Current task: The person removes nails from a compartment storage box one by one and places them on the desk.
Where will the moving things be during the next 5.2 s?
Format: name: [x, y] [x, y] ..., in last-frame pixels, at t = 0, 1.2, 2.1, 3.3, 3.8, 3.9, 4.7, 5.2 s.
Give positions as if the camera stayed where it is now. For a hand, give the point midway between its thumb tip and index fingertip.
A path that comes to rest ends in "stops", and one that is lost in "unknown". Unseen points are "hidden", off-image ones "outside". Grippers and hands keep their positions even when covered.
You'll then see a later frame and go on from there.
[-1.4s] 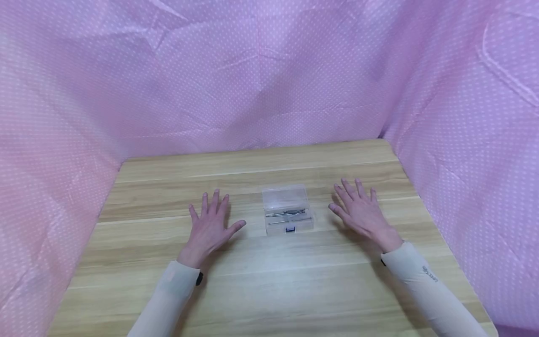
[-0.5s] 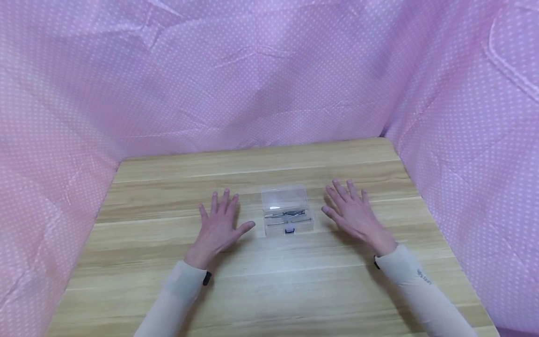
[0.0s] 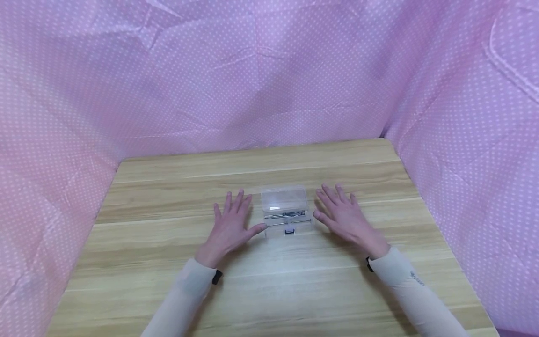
left hand: [255, 211] [269, 221] stops
right hand: [315, 203] [305, 215] [304, 216] [301, 210] [295, 215] stops

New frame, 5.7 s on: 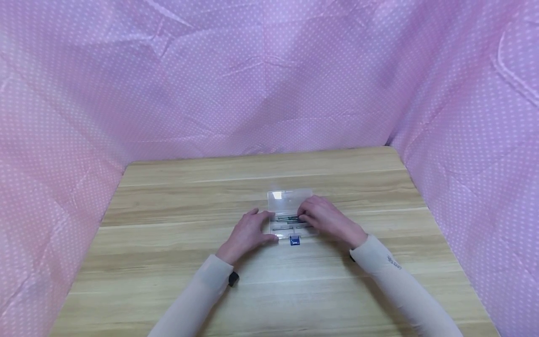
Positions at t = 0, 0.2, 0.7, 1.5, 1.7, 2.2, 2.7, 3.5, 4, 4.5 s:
thin steel nail: hidden [297, 216] [309, 211] [328, 205] [331, 205] [334, 204] [333, 207] [332, 208] [333, 208] [338, 209]
right hand: [298, 219] [299, 219] [308, 215] [327, 208] [330, 207] [332, 207] [331, 209] stops

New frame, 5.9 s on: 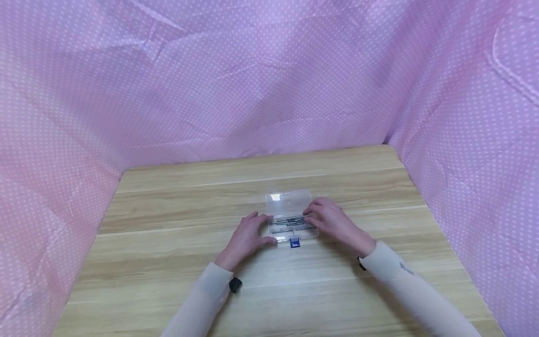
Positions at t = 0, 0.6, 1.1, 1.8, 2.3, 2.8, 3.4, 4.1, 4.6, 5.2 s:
thin steel nail: hidden hidden hidden hidden hidden hidden hidden [298, 218] [303, 216] [311, 215]
right hand: [304, 220] [301, 222] [300, 222] [299, 223] [299, 225] [300, 224] [300, 223] [302, 220] [308, 219] [316, 217]

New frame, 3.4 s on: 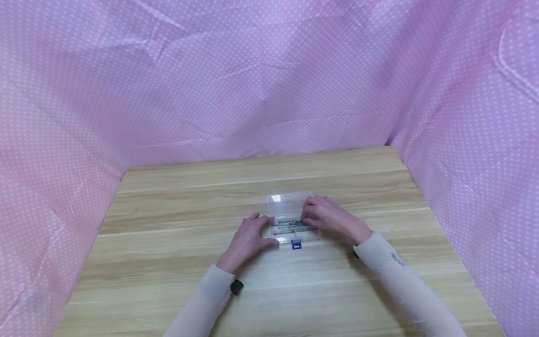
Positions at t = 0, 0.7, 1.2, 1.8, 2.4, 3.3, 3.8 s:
thin steel nail: hidden [299, 219] [305, 218] [313, 217] [322, 214] [332, 213] [333, 212]
right hand: [302, 224] [304, 222] [309, 220] [318, 218] [326, 216] [336, 215] [335, 214]

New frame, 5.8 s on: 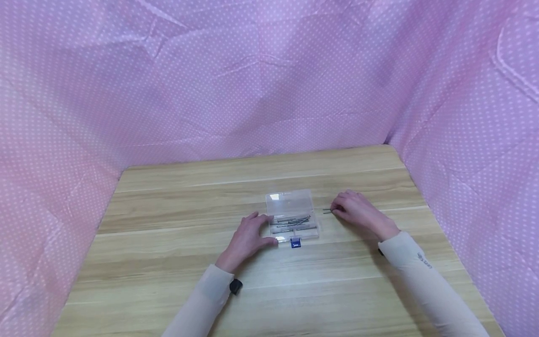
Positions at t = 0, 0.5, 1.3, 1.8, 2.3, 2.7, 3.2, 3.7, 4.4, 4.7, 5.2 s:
right hand: [333, 213] [331, 211] [323, 212] [315, 216] [308, 219] stops

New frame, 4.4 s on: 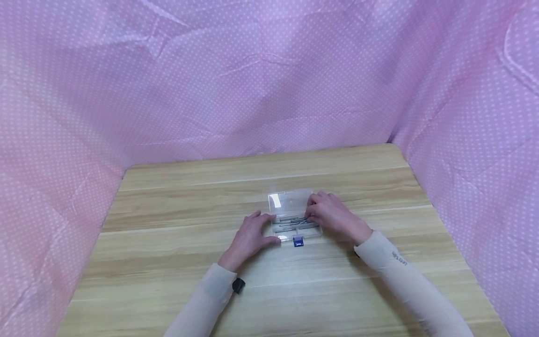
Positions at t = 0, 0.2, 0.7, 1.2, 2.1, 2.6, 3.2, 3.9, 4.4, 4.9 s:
thin steel nail: hidden hidden [303, 218] [306, 217] [312, 214] [317, 214] [322, 213] [328, 212] [333, 212] [337, 211]
right hand: [307, 222] [307, 221] [309, 218] [310, 217] [318, 215] [323, 213] [328, 213] [334, 212] [339, 213] [341, 213]

